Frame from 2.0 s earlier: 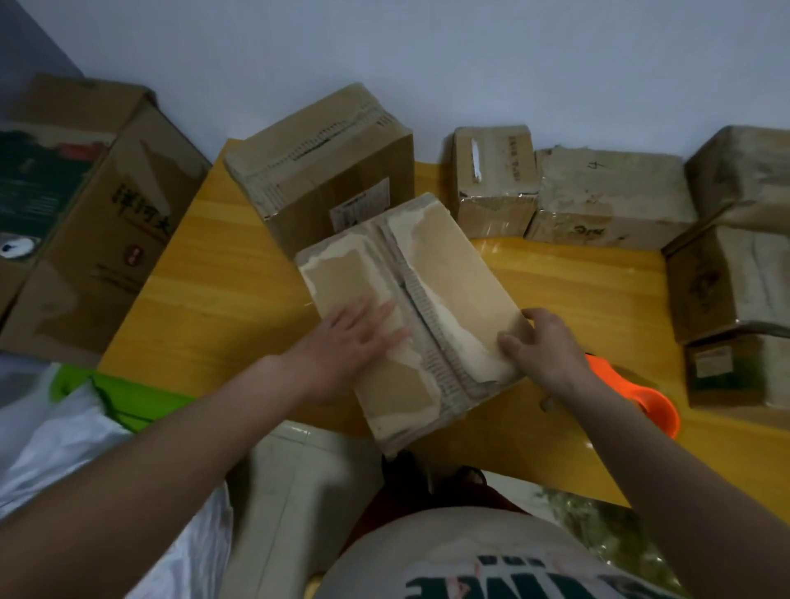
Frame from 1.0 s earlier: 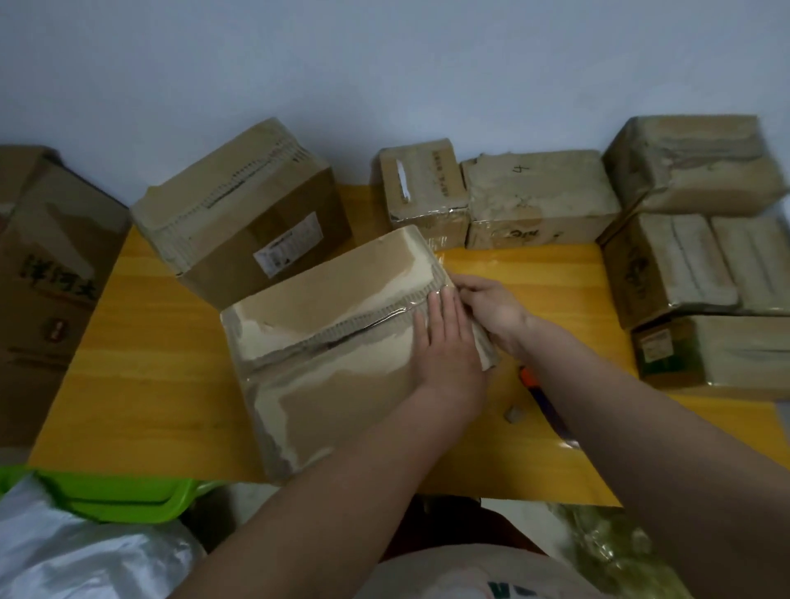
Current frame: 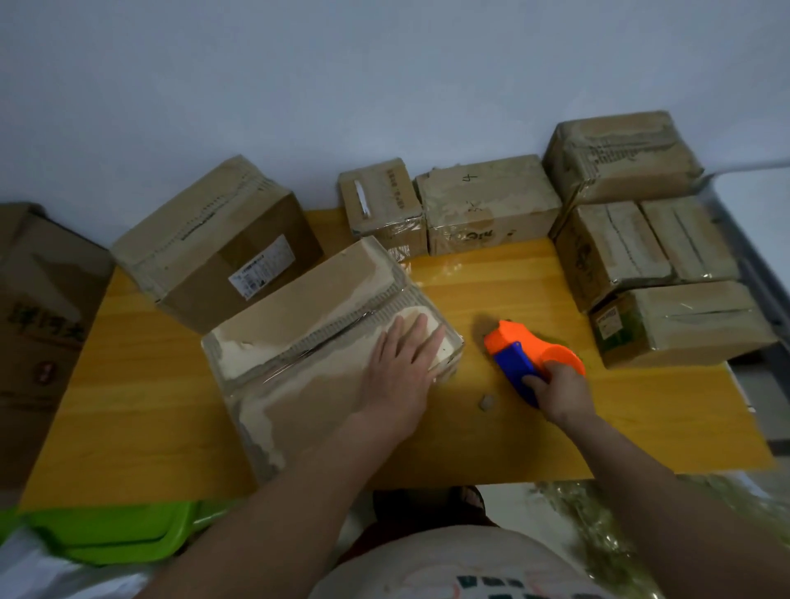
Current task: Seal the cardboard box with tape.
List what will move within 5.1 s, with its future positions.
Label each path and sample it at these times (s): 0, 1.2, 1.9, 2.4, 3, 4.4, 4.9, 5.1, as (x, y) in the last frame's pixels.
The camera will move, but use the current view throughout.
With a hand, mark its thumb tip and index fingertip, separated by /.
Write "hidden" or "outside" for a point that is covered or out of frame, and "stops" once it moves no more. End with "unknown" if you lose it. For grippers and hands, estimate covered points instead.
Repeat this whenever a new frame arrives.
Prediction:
cardboard box with torn pale patches: (330, 356) (347, 361) (347, 361) (347, 361) (347, 361) (339, 361) (334, 358) (326, 355)
orange and blue tape dispenser: (531, 361) (487, 328) (503, 304) (482, 285) (404, 238) (414, 257) (467, 317) (469, 322)
left hand: (434, 365)/(439, 320) (412, 215)/(445, 257) (412, 239)/(415, 243) (383, 230)/(387, 233) (358, 220)/(367, 224) (373, 255)/(379, 231) (391, 276)/(392, 244) (405, 305)/(411, 273)
right hand: (527, 377)/(540, 385) (506, 328)/(487, 325) (473, 293)/(466, 312) (468, 292)/(468, 309) (404, 257)/(419, 272) (412, 257)/(430, 281) (451, 310)/(470, 346) (450, 313)/(468, 345)

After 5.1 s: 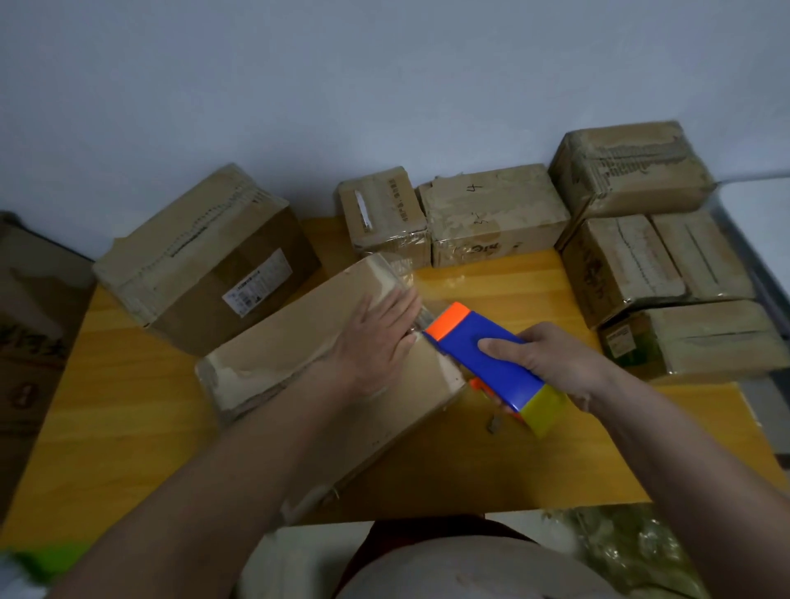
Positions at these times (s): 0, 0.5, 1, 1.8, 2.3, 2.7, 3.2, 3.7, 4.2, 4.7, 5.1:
orange and blue tape dispenser: (494, 366) (540, 422) (535, 424) (543, 441) (569, 372) (565, 378) (572, 377) stops
left hand: (413, 331)/(419, 295) (417, 332)/(418, 295) (451, 371)/(459, 333) (473, 372)/(444, 322) (478, 371)/(444, 318) (485, 369)/(430, 310) (478, 372)/(425, 313) (472, 368)/(426, 313) (482, 384)/(431, 318) (404, 316)/(376, 274) (405, 318)/(379, 277)
right hand: (467, 347)/(484, 377) (526, 404)/(546, 441) (525, 422)/(526, 437) (521, 422)/(551, 438) (560, 391)/(584, 400) (553, 403)/(578, 398) (483, 376)/(464, 367) (466, 360)/(454, 340) (442, 319)/(423, 314) (411, 290)/(397, 290) (398, 272)/(384, 273)

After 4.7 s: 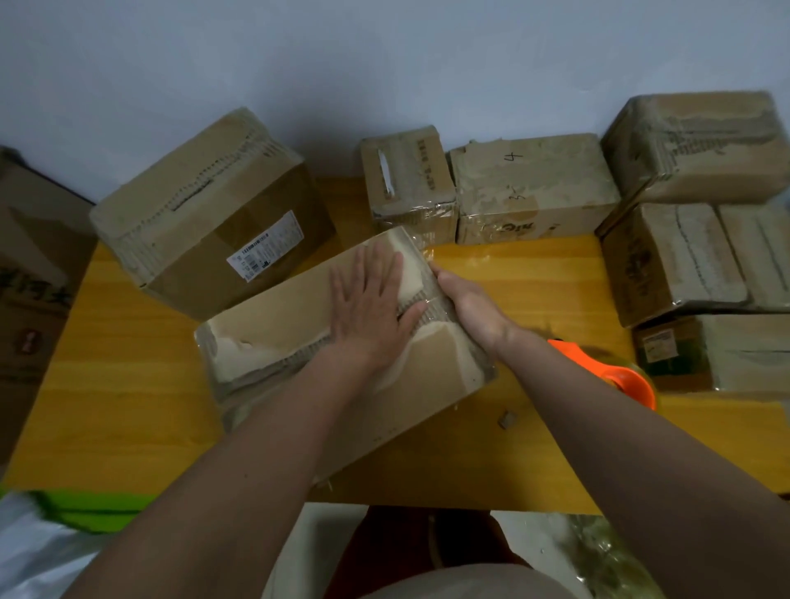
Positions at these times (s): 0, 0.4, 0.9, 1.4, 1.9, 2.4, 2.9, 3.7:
cardboard box with torn pale patches: (342, 352) (344, 354) (341, 351) (340, 355) (343, 355) (334, 352) (325, 359) (182, 293)
left hand: (422, 299)/(395, 248) (424, 301)/(397, 252) (422, 306)/(397, 261) (420, 307)/(397, 260) (421, 308)/(395, 260) (420, 308)/(395, 256) (299, 398)/(211, 374) (134, 305)/(102, 280)
right hand: (433, 271)/(417, 269) (419, 249)/(404, 247) (415, 226)/(400, 223) (400, 220)/(388, 224) (396, 233)/(389, 230) (463, 337)/(450, 319) (447, 335)/(427, 340) (252, 378)/(284, 315)

